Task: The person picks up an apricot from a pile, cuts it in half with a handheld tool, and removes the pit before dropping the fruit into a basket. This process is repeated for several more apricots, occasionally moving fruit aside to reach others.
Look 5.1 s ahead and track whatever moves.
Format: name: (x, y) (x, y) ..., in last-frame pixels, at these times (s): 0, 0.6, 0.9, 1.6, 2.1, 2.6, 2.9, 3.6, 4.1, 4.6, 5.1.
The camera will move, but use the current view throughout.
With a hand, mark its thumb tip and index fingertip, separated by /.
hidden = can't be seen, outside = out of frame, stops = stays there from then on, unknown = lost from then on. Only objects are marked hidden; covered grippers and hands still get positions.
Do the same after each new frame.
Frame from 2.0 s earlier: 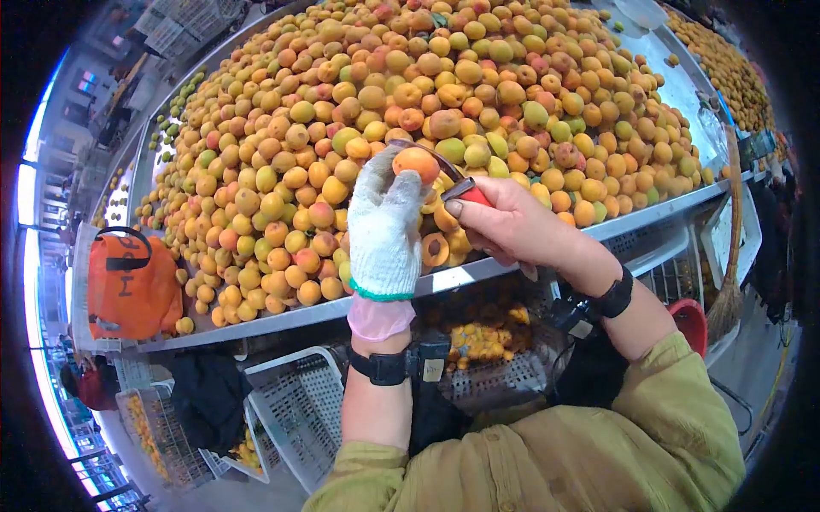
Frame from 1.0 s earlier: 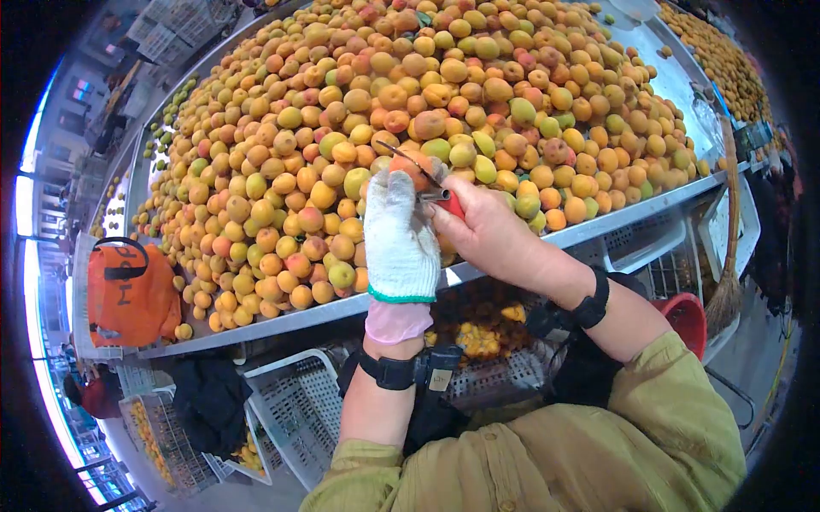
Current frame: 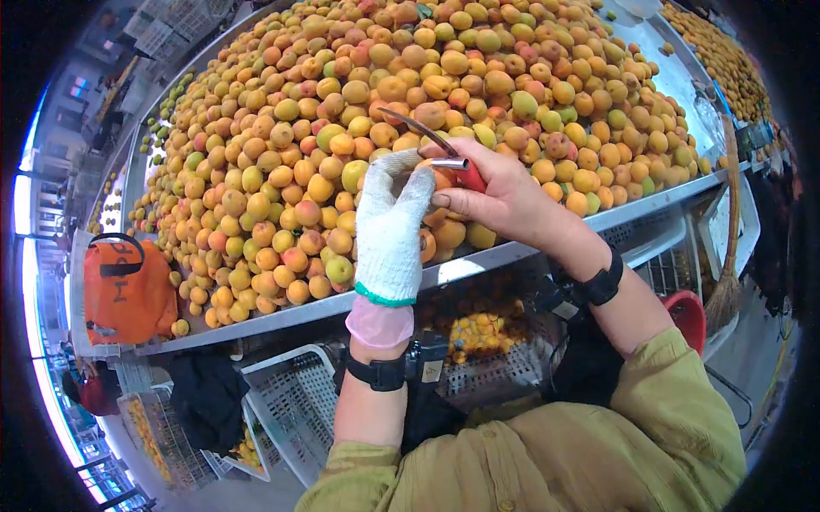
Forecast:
curved knife with red handle: (456, 160) (461, 161) (468, 148) (463, 151) (504, 257) (689, 380) (719, 358) (548, 139) (315, 190) (381, 205) (393, 208)
soft orange apricot: (424, 179) (427, 171) (433, 157) (418, 162) (476, 236) (704, 351) (680, 352) hidden hidden hidden hidden
blemished yellow-orange apricot: hidden hidden hidden hidden hidden hidden hidden hidden (300, 197) (316, 196) (327, 194)
left hand: (422, 173)/(420, 157) (421, 180)/(414, 158) (443, 183)/(412, 144) (431, 182)/(397, 154) (484, 257)/(466, 199) (581, 367)/(632, 316) (363, 207)/(399, 192) (323, 191)/(349, 183) (262, 195)/(290, 171) (278, 198)/(310, 174) (285, 200)/(313, 174)
right hand: (437, 197)/(436, 152) (441, 160)/(432, 176) (459, 135)/(442, 167) (463, 135)/(447, 167) (512, 217)/(475, 255) (723, 352)/(700, 339) (709, 356)/(712, 358) (551, 153)/(552, 145) (311, 212)/(296, 183) (372, 222)/(383, 226) (382, 225)/(407, 216)

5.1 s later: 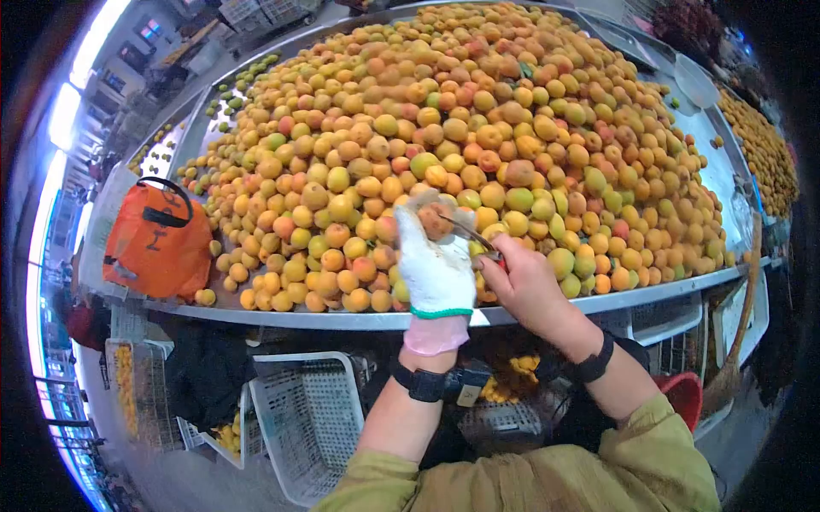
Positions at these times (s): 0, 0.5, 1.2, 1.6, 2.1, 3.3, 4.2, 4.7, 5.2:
curved knife with red handle: (489, 248) (513, 229) (520, 235) (527, 237) (528, 245) (557, 208) (531, 231) (539, 257) (543, 262)
blemished yellow-orange apricot: (434, 219) (479, 211) (481, 217) (492, 219) (477, 219) (524, 219) (514, 233) (509, 240) (458, 240)
left hand: (394, 213)/(425, 197) (482, 218)/(483, 191) (488, 223)/(486, 201) (490, 216)/(493, 196) (481, 224)/(484, 210) (513, 221)/(512, 202) (493, 216)/(498, 218) (505, 236)/(486, 226) (427, 211)/(454, 214)
right hand: (477, 261)/(498, 258) (506, 245)/(512, 242) (514, 252)/(517, 245) (515, 255)/(524, 250) (520, 264)/(532, 255) (542, 217)/(530, 215) (504, 238)/(506, 234) (542, 204)/(530, 246) (545, 216)/(512, 251)

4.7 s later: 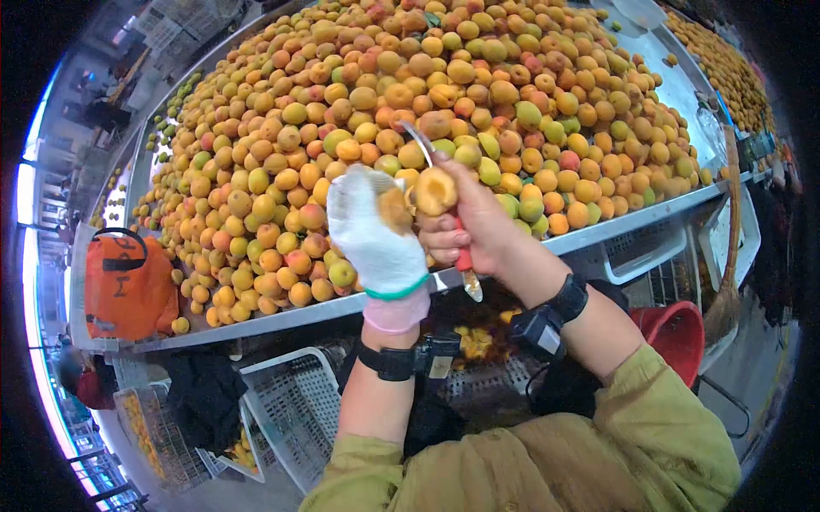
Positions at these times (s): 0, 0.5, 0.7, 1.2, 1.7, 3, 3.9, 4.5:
curved knife with red handle: (451, 211) (458, 216) (457, 220) (439, 262) (569, 124) (464, 165) (462, 191) (452, 197)
blemished yellow-orange apricot: (416, 200) (362, 213) (357, 212) (342, 212) hidden hidden hidden hidden
small blushed apricot: hidden hidden hidden hidden hidden (385, 172) (395, 182) (402, 184)
left hand: (411, 196)/(395, 190) (329, 191)/(358, 186) (327, 192)/(356, 184) (314, 200)/(338, 190) (332, 186)/(356, 177) (372, 180)/(374, 152) (391, 188)/(388, 158) (388, 193)/(396, 161)
right hand: (443, 151)/(435, 201) (450, 164)/(418, 212) (449, 162)/(438, 219) (439, 269)/(414, 286) (552, 129)/(562, 120) (453, 170)/(454, 169) (439, 203)/(444, 202) (432, 216)/(425, 211)

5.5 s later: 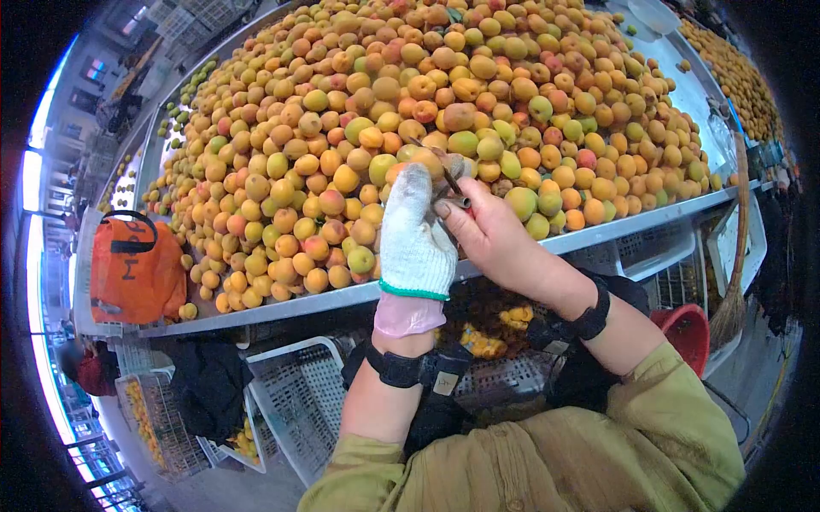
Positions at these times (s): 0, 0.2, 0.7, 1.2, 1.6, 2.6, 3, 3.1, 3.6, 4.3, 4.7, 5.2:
curved knife with red handle: (461, 198) (463, 202) (493, 152) (499, 155) (462, 186) (468, 217) (502, 184) (506, 175) (505, 130) (455, 222) (548, 122) (551, 144)
small blushed apricot: (425, 168) (423, 166) (453, 162) (463, 171) hidden hidden (404, 197) (398, 197) (399, 214) (419, 217) (457, 252) hidden
left hand: (413, 171)/(430, 155) (403, 174)/(425, 159) (434, 164)/(446, 150) (479, 185)/(450, 155) (424, 178)/(415, 164) (442, 166)/(446, 178) (381, 167)/(400, 173) (361, 164)/(393, 175) (364, 182)/(396, 196) (371, 183)/(413, 178) (463, 207)/(480, 235) (533, 263)/(532, 257)
right hand: (440, 207)/(445, 200) (443, 215)/(455, 208) (469, 154)/(463, 158) (471, 160)/(472, 159) (434, 194)/(451, 189) (452, 175)/(428, 185) (493, 135)/(479, 159) (502, 124)/(488, 145) (471, 147)/(475, 141) (445, 235)/(443, 216) (525, 132)/(534, 115) (550, 160)/(558, 149)

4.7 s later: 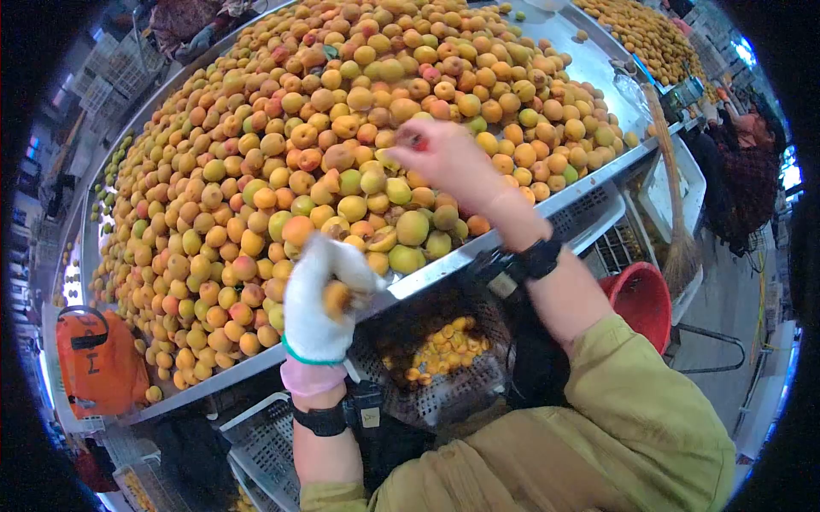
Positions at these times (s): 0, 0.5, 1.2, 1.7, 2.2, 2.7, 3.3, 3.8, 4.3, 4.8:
curved knife with red handle: (415, 142) (437, 158) (420, 149) (350, 236) (343, 237) (353, 237) (359, 237) (356, 246) (388, 198) (356, 234)
golden apricot: hidden hidden (388, 178) (288, 222) (310, 226) (314, 232) (326, 234) (315, 242) (304, 235) (333, 244)
left hand: (330, 257)/(357, 278) (423, 287)/(426, 279) (331, 220)/(373, 210) (259, 233)/(305, 196) (284, 234)/(311, 205) (307, 236)/(307, 215) (321, 240)/(321, 222) (321, 252)/(317, 219) (296, 239)/(300, 211) (311, 243)/(294, 220)
right hand: (392, 160)/(401, 138) (439, 174)/(445, 160) (403, 185)/(400, 165) (336, 241)/(341, 252) (325, 248)/(329, 261) (334, 255)/(337, 255) (341, 262)/(343, 252) (345, 272)/(341, 253) (352, 241)/(356, 216) (326, 272)/(338, 221)

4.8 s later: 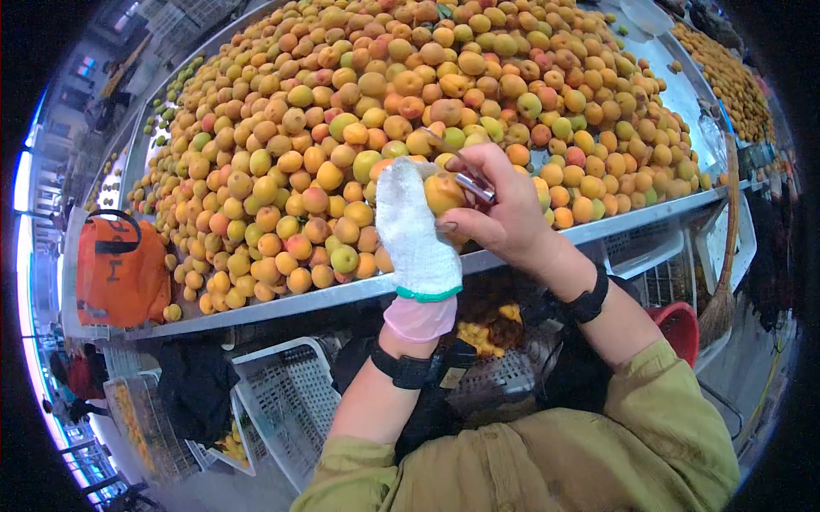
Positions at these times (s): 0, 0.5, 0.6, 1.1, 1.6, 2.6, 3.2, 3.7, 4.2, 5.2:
curved knife with red handle: (477, 188) (465, 185) (467, 175) (474, 239) (469, 138) (609, 113) (467, 181) (453, 190) (457, 194) (467, 209)
golden apricot: (443, 193) (433, 191) (440, 187) (402, 203) (366, 218) hidden hidden hidden hidden hidden
large yellow apricot: hidden hidden hidden hidden hidden (574, 121) (390, 156) (408, 159) (418, 165) (429, 194)
left hand: (416, 187)/(400, 159) (415, 175)/(410, 168) (422, 167)/(420, 169) (459, 186)/(451, 183) (330, 176)/(361, 194) (511, 217)/(501, 194) (358, 164)/(400, 146) (378, 170)/(411, 151) (395, 178)/(415, 156) (430, 209)/(422, 170)
right hand: (435, 219)/(459, 170) (430, 194)/(445, 182) (437, 177)/(440, 179) (450, 157)/(435, 198) (435, 147)/(454, 119) (580, 125)/(586, 111) (448, 177)/(440, 191) (430, 191)/(425, 209) (432, 194)/(420, 203) (442, 230)/(442, 213)

